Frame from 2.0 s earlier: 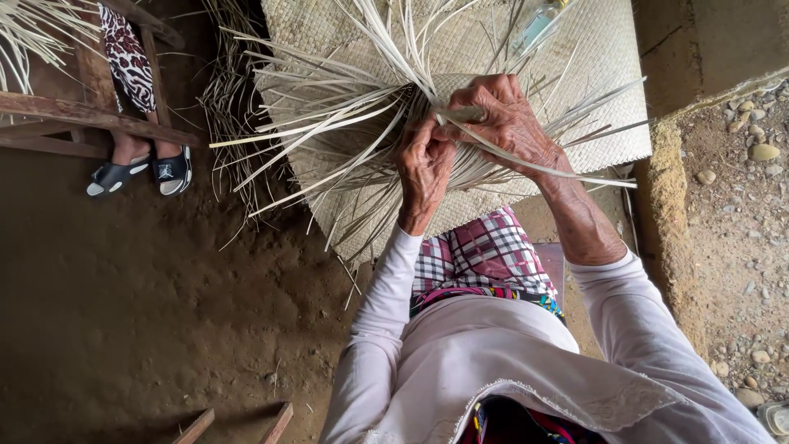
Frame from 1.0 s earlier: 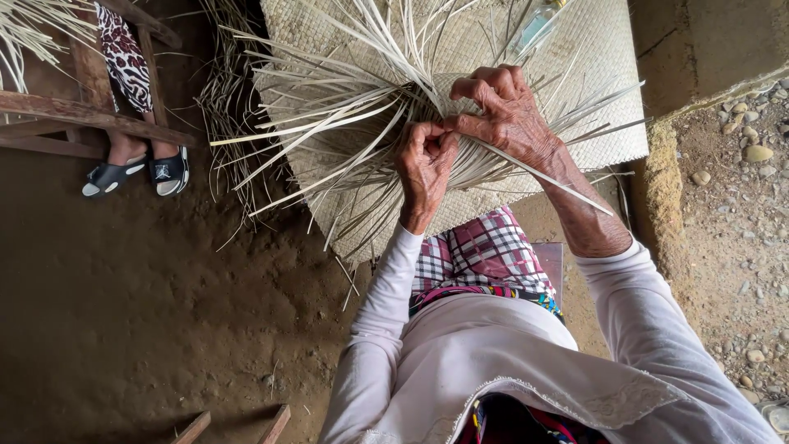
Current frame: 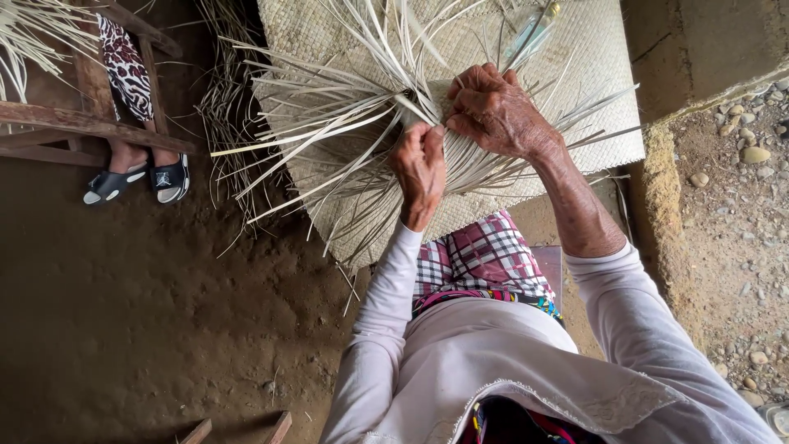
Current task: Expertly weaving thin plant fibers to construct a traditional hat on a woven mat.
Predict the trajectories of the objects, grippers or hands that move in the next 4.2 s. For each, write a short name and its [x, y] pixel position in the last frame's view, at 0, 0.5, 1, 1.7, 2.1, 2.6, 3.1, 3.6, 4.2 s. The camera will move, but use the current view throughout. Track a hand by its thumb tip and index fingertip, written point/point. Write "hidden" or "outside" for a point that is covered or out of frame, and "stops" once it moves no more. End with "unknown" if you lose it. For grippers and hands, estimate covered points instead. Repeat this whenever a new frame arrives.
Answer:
left hand: [436, 128]/[435, 138] [445, 135]/[439, 129] [445, 137]/[438, 126] [442, 128]/[436, 126] [443, 134]/[439, 127] [448, 124]/[440, 121] [441, 125]/[435, 123] stops
right hand: [450, 126]/[453, 111] [450, 103]/[463, 81] [440, 123]/[429, 121] [442, 114]/[444, 108] [440, 121]/[434, 109] [442, 115]/[453, 99] [443, 111]/[452, 97] [452, 105]/[452, 93] [450, 117]/[459, 110]

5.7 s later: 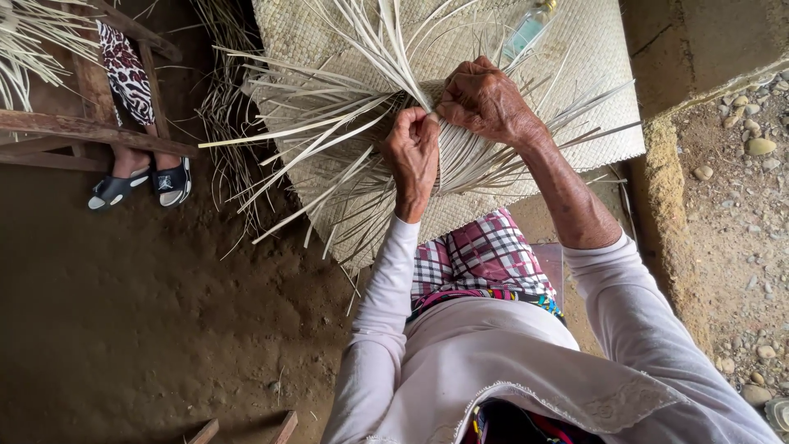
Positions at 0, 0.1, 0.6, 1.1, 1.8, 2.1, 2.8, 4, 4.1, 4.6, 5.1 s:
left hand: [434, 120]/[430, 120] [435, 118]/[429, 117] [432, 121]/[433, 112] [434, 117]/[429, 117] [444, 120]/[427, 115] [436, 113]/[430, 112] [432, 109]/[431, 108] [430, 103]/[428, 106] [430, 105]/[428, 107] [434, 107]/[434, 103] [442, 110]/[435, 109]
right hand: [441, 117]/[452, 108] [442, 117]/[449, 107] [430, 117]/[422, 107] [441, 97]/[453, 87] [432, 102]/[445, 89] [436, 96]/[448, 85] [441, 101]/[442, 98] [444, 85]/[442, 79] [440, 91]/[438, 91] [429, 86]/[424, 86] [431, 94]/[427, 85]

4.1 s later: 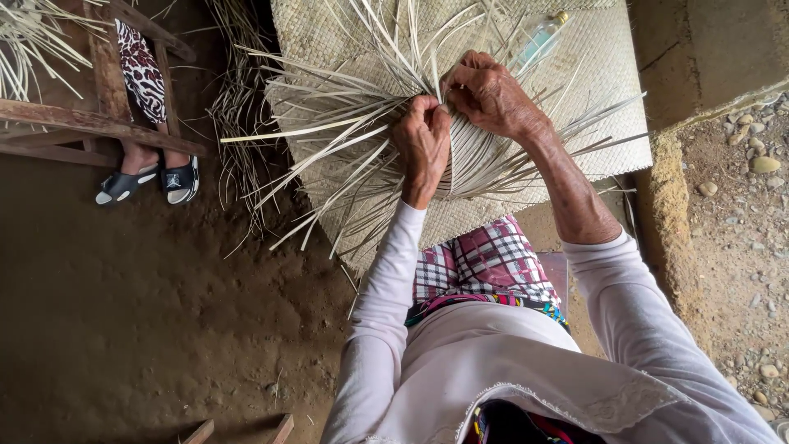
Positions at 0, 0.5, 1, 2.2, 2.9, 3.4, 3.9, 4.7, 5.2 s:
partly woven straw hat: [457, 125] [458, 125] [460, 126] [461, 129] [462, 127] [494, 29] [460, 119] [454, 122] [449, 118]
left hand: [440, 108]/[438, 111] [444, 110]/[444, 106] [452, 114]/[445, 112] [443, 95]/[409, 125] [458, 98]/[444, 108] [451, 84]/[440, 36] [456, 176]/[444, 139] [470, 168]/[442, 145] [468, 165]/[427, 141]
right hand: [451, 95]/[449, 95] [440, 90]/[435, 90] [442, 98]/[439, 89] [502, 131]/[521, 114] [502, 128]/[504, 120] [551, 65]/[566, 19] [494, 176]/[502, 163] [417, 125]/[458, 91] [399, 119]/[416, 39]

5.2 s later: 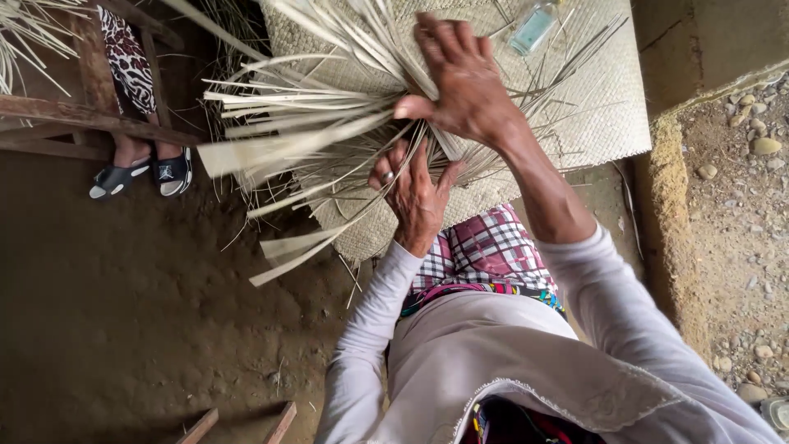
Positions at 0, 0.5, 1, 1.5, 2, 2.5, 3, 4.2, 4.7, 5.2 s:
left hand: [468, 161]/[426, 137] [453, 174]/[446, 171] [452, 178]/[456, 175] [449, 174]/[453, 171] [454, 176]/[446, 166] [452, 172]/[444, 164] [450, 172]/[452, 167] [459, 169]/[453, 164] [463, 169]/[458, 163] [458, 171]/[446, 161]
right hand: [398, 117]/[413, 31] [457, 174]/[453, 168] [469, 175]/[463, 186] [444, 142]/[441, 143] [454, 170]/[461, 160] [457, 160]/[473, 155] [470, 150]/[487, 144] [465, 151]/[479, 145] stops

